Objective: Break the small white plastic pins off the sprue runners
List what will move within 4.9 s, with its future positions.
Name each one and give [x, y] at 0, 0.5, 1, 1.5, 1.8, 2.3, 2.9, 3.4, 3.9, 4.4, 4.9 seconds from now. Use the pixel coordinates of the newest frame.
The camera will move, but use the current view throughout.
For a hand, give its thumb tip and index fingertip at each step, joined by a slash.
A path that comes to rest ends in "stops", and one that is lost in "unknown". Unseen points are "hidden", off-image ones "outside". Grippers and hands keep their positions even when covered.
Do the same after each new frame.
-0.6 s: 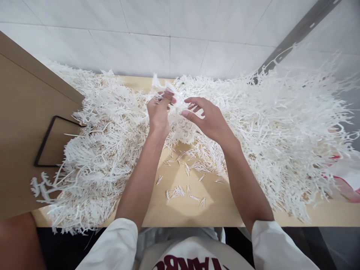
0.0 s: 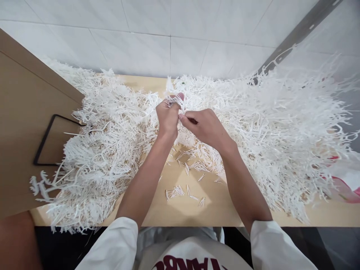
white plastic sprue runner with pins: [178, 105] [175, 105] [185, 107] [174, 103] [185, 107] [183, 106] [171, 104] [186, 108] [183, 108] [187, 111] [181, 106]
left hand: [182, 96]/[181, 101] [183, 95]/[182, 107] [196, 99]/[191, 111] [178, 95]/[180, 104] [195, 102]/[192, 110] [192, 98]/[190, 109] [177, 92]/[177, 106] [194, 100]/[189, 114] [190, 99]/[186, 114] [196, 103]/[191, 115] [188, 96]/[186, 110]
right hand: [183, 116]/[197, 127] [177, 151]/[176, 154] [193, 110]/[199, 118] [193, 110]/[195, 122] [192, 111]/[197, 119] [202, 100]/[200, 99] [203, 110]/[207, 124] [192, 108]/[201, 119] [194, 104]/[194, 107] [194, 112]/[204, 119] [200, 102]/[204, 113]

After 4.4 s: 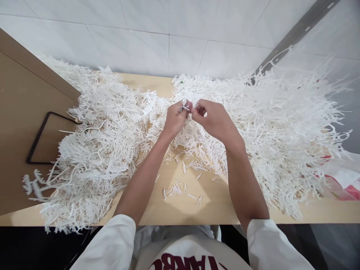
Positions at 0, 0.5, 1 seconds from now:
white plastic sprue runner with pins: [185, 110] [179, 105] [183, 109]
left hand: [194, 101]/[189, 113] [186, 94]/[184, 109] [191, 97]/[186, 112]
right hand: [192, 110]/[202, 118] [198, 101]/[202, 112] [192, 120]/[198, 125]

